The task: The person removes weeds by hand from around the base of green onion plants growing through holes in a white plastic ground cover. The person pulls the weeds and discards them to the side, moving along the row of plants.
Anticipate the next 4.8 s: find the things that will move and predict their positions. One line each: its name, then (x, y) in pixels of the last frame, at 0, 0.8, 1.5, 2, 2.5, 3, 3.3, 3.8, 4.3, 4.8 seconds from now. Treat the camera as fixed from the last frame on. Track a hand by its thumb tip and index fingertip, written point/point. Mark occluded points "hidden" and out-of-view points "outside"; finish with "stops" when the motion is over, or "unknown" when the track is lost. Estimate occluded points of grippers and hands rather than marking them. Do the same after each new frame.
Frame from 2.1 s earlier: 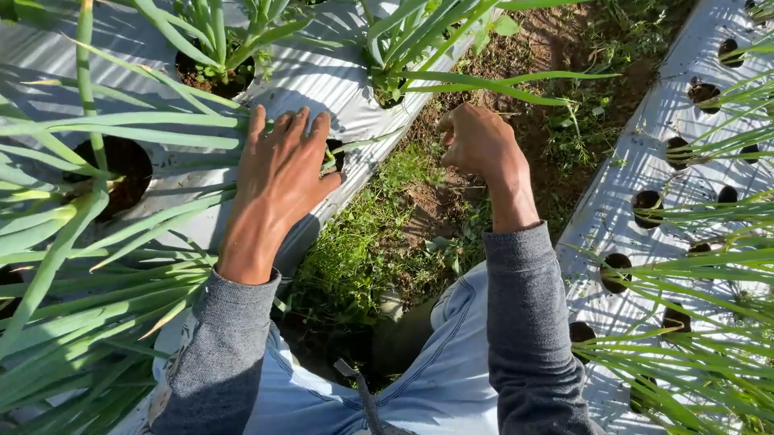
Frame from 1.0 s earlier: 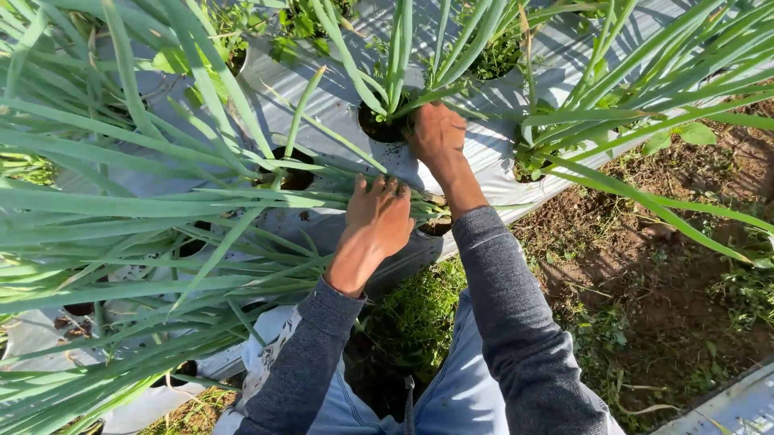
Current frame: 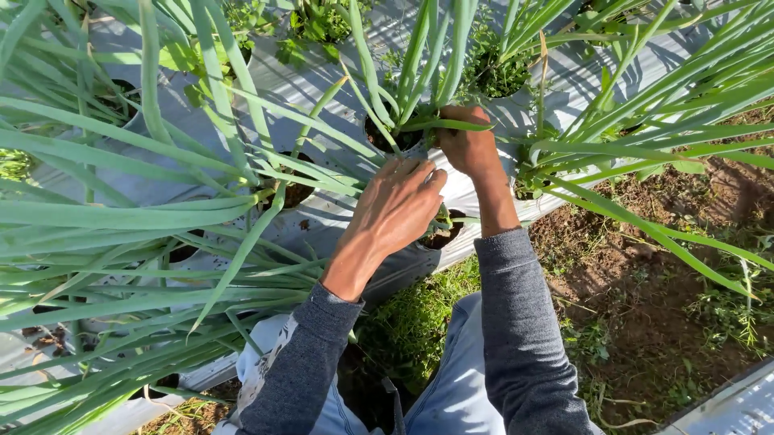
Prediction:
bunch of fine-leaved weeds: hidden (415, 109) (410, 114) (464, 87) (434, 122) (413, 117) (452, 103) (433, 109) (459, 100) (413, 87)
left hand: (435, 198)/(442, 170) (378, 180)/(393, 135) (370, 185)/(390, 139) (366, 183)/(389, 137) (366, 175)/(402, 121) (359, 192)/(385, 173) (359, 191)/(380, 179) (355, 195)/(377, 178) (356, 203)/(368, 186) (357, 200)/(367, 187)
right hand: (442, 124)/(430, 122) (406, 119)/(400, 105) (406, 117)/(396, 114) (462, 91)/(462, 79) (450, 132)/(431, 118) (435, 116)/(429, 113) (437, 133)/(433, 130) (432, 129)/(430, 118) (450, 107)/(446, 100) (402, 105)/(403, 110)

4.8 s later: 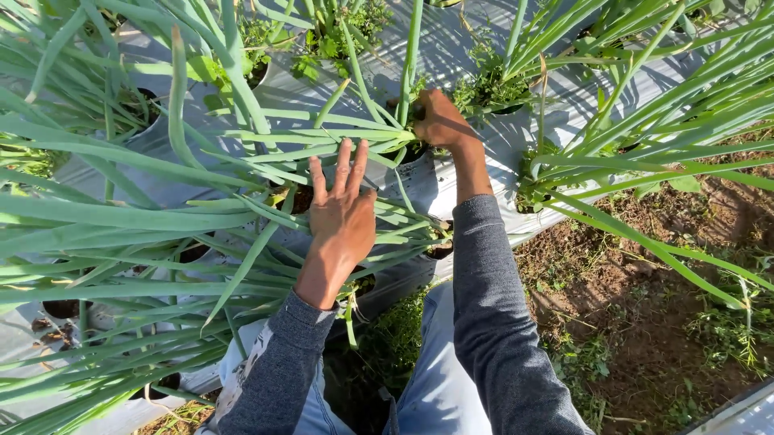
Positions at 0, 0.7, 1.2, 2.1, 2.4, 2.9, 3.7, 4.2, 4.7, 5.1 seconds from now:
bunch of fine-leaved weeds: (417, 103) (426, 106) (469, 109) (433, 98) (424, 114) (457, 118) (441, 126) (442, 126) (503, 168) (632, 273)
left hand: (360, 209)/(371, 197) (365, 210)/(375, 198) (363, 212)/(377, 195) (359, 212)/(372, 201) (362, 216)/(370, 200) (363, 214)/(375, 195) (360, 215)/(377, 191) (412, 223)/(428, 209) (436, 252)/(448, 231) (489, 292)/(509, 277)
right hand: (406, 120)/(408, 125) (421, 110)/(422, 125) (449, 143)/(464, 139) (427, 116)/(436, 87) (425, 124)/(431, 132) (440, 148)/(449, 124) (456, 147)/(442, 143) (453, 154)/(452, 146) (487, 182)/(499, 195) (635, 290)/(642, 299)

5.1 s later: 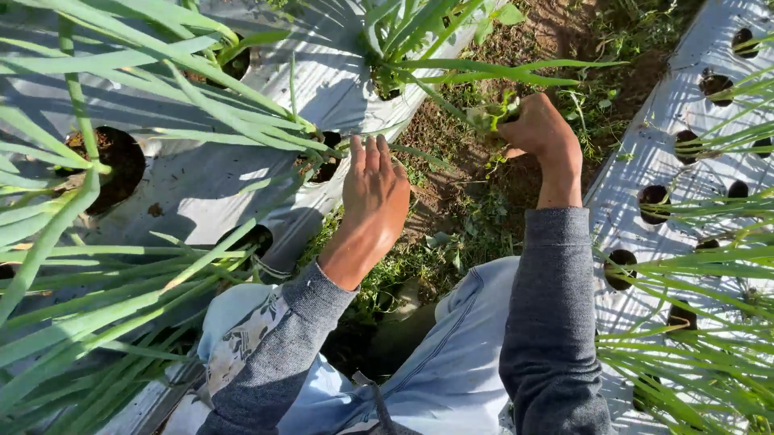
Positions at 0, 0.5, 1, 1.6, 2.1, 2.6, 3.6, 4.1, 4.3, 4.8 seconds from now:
bunch of fine-leaved weeds: (493, 115) (517, 127) hidden hidden hidden hidden hidden hidden hidden hidden
left hand: (383, 188)/(395, 165) (442, 186)/(452, 179) (489, 147)/(495, 144) (372, 145)/(372, 142) (345, 157)/(363, 140) (342, 160)/(356, 147) (371, 167)/(380, 150) (412, 98)/(415, 82) (401, 102)/(398, 98) (374, 103)/(390, 88)
right hand: (500, 129)/(508, 135) (523, 139)/(521, 130) (479, 101)/(480, 101) (393, 93)/(393, 89) (403, 89)/(406, 97) (367, 74)/(381, 91) (422, 109)/(427, 108) (427, 82)/(425, 76) (409, 87)/(402, 83) (400, 85)/(398, 82)

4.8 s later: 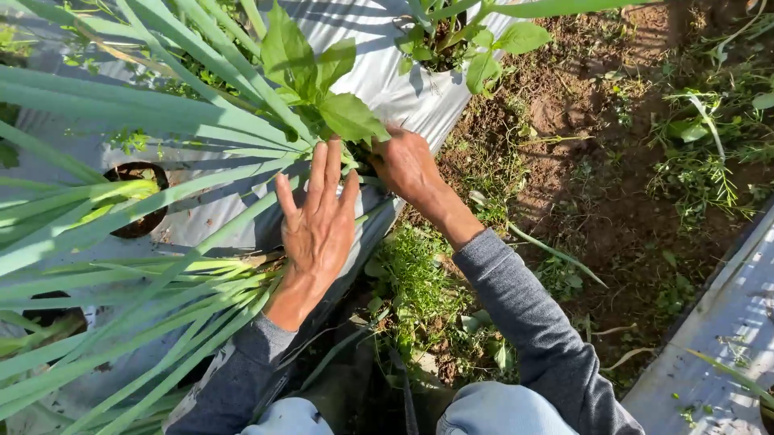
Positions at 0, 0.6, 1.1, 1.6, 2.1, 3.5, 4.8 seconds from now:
broad-leaved weed: (321, 85) (320, 85) (370, 68) (434, 84) (459, 115) (462, 102) (462, 102)
left hand: (333, 196)/(351, 176) (331, 216)/(350, 186) (338, 221)/(350, 187) (336, 219)/(356, 183) (361, 231)/(366, 199) (341, 236)/(348, 195) (363, 249)/(374, 226)
right hand: (379, 156)/(377, 153) (370, 157)/(371, 141) (364, 139)/(360, 155) (442, 152)/(442, 152) (452, 196)/(455, 177) (383, 144)/(380, 140) (379, 165)/(377, 158)

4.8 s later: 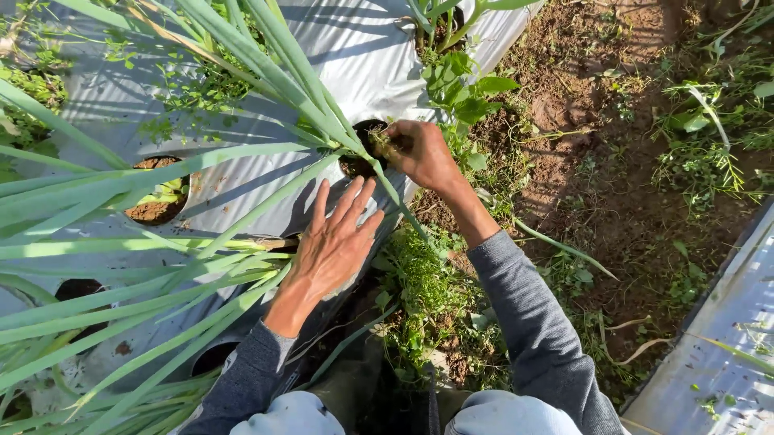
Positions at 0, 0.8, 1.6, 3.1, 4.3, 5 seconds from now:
small tuft of weed sprigs: (385, 143) (381, 118) hidden (383, 126) (383, 143) (386, 194)
left hand: (369, 239)/(380, 216) (361, 246)/(366, 223) (364, 250)/(371, 230) (368, 250)/(376, 227) (371, 250)/(373, 230) (366, 254)/(359, 242)
right hand: (383, 158)/(381, 152) (387, 125)/(381, 123) (349, 141)/(327, 139) (396, 140)/(396, 132) (397, 151)/(378, 137) (392, 202)/(374, 181)

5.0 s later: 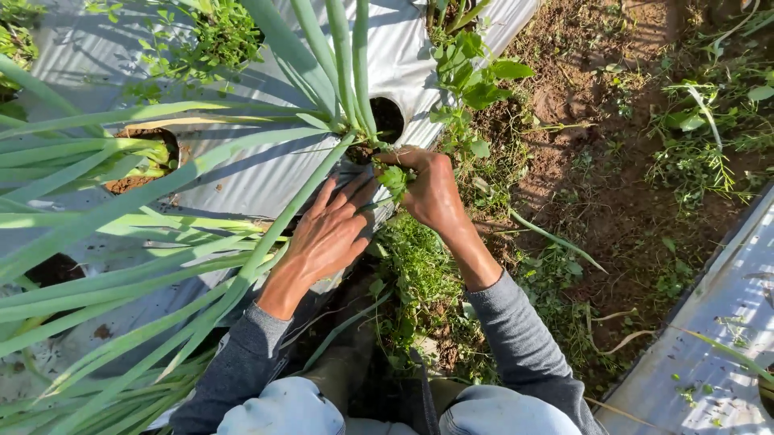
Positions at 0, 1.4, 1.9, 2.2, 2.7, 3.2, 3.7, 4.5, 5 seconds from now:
broad-leaved weed: (474, 82) (474, 82) (479, 85) (476, 88) (515, 124) (520, 117) (520, 117) hidden hidden
small tuft of weed sprigs: (392, 179) (375, 175) (473, 128) (458, 143) (494, 167) hidden hidden hidden hidden
bushy feathery weed clump: (215, 42) (215, 42) (215, 42) (215, 42) (215, 42) (215, 42) (215, 42) (196, 34) (184, 59)
left hand: (366, 241)/(359, 228) (366, 245)/(367, 227) (369, 246)/(374, 219) (370, 248)/(377, 219) (374, 245)/(383, 216) (392, 250)/(402, 222) (449, 165)/(459, 140) (283, 143)/(259, 124) (296, 148)/(264, 115)
right hand: (398, 187)/(379, 165) (382, 177)/(370, 146) (480, 140)/(475, 119) (459, 157)/(456, 147) (509, 183)/(503, 161) (508, 162)/(507, 165) (514, 156)/(502, 142) (262, 54)/(234, 43) (297, 57)/(243, 53)

